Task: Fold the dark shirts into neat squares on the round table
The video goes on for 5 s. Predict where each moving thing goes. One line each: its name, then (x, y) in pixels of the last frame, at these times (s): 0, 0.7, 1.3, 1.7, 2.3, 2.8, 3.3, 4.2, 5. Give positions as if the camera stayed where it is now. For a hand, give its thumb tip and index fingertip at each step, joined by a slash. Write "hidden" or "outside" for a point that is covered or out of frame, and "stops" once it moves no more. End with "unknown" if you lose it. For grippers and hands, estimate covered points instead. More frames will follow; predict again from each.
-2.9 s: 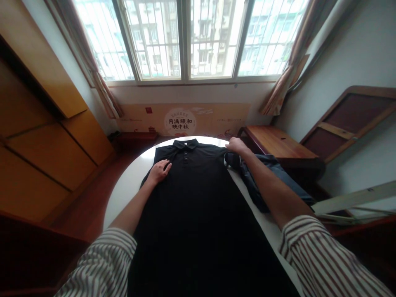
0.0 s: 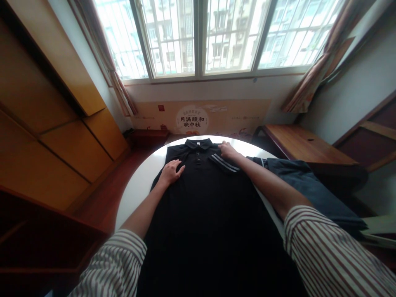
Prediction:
black polo shirt: (205, 206) (205, 206) (204, 212) (204, 212) (204, 212) (204, 213) stops
left hand: (184, 167)/(182, 162) (184, 167)/(181, 162) (179, 163)/(178, 161) (177, 169)/(178, 170) outside outside outside outside/(150, 283) outside/(123, 272)
right hand: (222, 154)/(219, 151) (212, 150)/(214, 146) (197, 176)/(198, 164) (241, 276)/(227, 241) outside outside outside outside/(276, 289) outside

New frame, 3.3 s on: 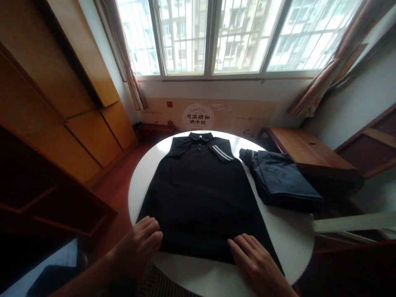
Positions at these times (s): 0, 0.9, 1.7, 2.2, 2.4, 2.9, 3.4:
left hand: (155, 236)/(158, 245) (144, 231)/(155, 221) (120, 233)/(135, 218) (127, 240)/(131, 234) (124, 246)/(127, 233) (122, 231)/(127, 230) (123, 239)/(121, 244)
right hand: (238, 250)/(225, 244) (267, 255)/(243, 231) (293, 264)/(265, 242) (289, 269)/(270, 253) (283, 276)/(270, 256) (297, 267)/(276, 250) (302, 276)/(275, 261)

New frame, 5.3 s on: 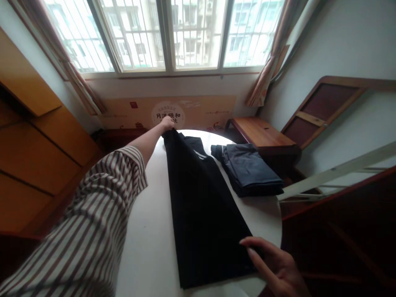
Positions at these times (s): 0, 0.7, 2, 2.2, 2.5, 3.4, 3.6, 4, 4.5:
black polo shirt: (199, 202) (205, 201) (201, 206) (199, 210) (199, 209) (200, 207) (201, 209) (202, 213) (192, 236)
right hand: (246, 247)/(239, 243) (258, 261)/(253, 256) (267, 283)/(245, 272) (260, 294)/(239, 281) (260, 285)/(239, 278) (261, 295)/(244, 286) (257, 292)/(244, 281) (257, 252)/(247, 245) unknown

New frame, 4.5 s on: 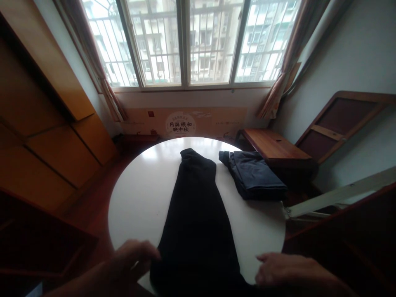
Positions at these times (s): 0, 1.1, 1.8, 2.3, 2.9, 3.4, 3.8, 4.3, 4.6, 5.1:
black polo shirt: (198, 216) (200, 185) (197, 184) (197, 184) (197, 183) (198, 183) (199, 182) (199, 188) (197, 179) (193, 176)
left hand: (149, 255)/(158, 257) (197, 168)/(202, 163) (198, 162)/(201, 157) (190, 176)/(193, 169) (179, 174)/(174, 168) (185, 170)/(182, 171) (186, 169)/(184, 163) (177, 186)/(179, 169) (177, 164)/(174, 159) (179, 165)/(173, 160)

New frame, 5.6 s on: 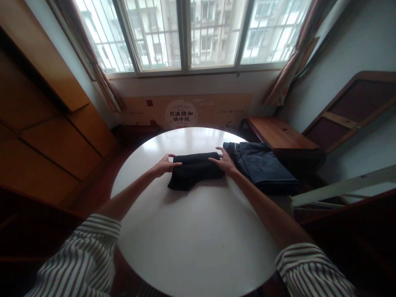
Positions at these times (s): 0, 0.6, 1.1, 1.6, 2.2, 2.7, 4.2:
black polo shirt: (196, 170) (195, 170) (196, 170) (195, 145) (197, 187) (197, 187) (219, 167)
left hand: (182, 164)/(176, 157) (189, 164)/(190, 158) (184, 164)/(181, 160) (178, 145)/(183, 140) (189, 191)/(192, 184) (183, 183)/(181, 173) (216, 143)/(216, 144)
right hand: (209, 159)/(215, 148) (200, 161)/(200, 154) (204, 164)/(205, 154) (215, 151)/(207, 142) (210, 192)/(198, 183) (218, 182)/(217, 171) (237, 180)/(233, 163)

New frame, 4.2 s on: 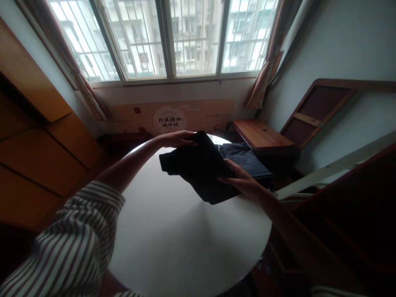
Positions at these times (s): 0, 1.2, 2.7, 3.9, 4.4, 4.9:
black polo shirt: (202, 167) (246, 165) stops
left hand: (198, 145)/(199, 146) (241, 163)/(240, 155) (175, 180)/(177, 169) (179, 193)/(177, 171) stops
right hand: (218, 178)/(215, 163) (244, 153)/(244, 147) (192, 178)/(188, 171) (189, 193)/(191, 169) unknown

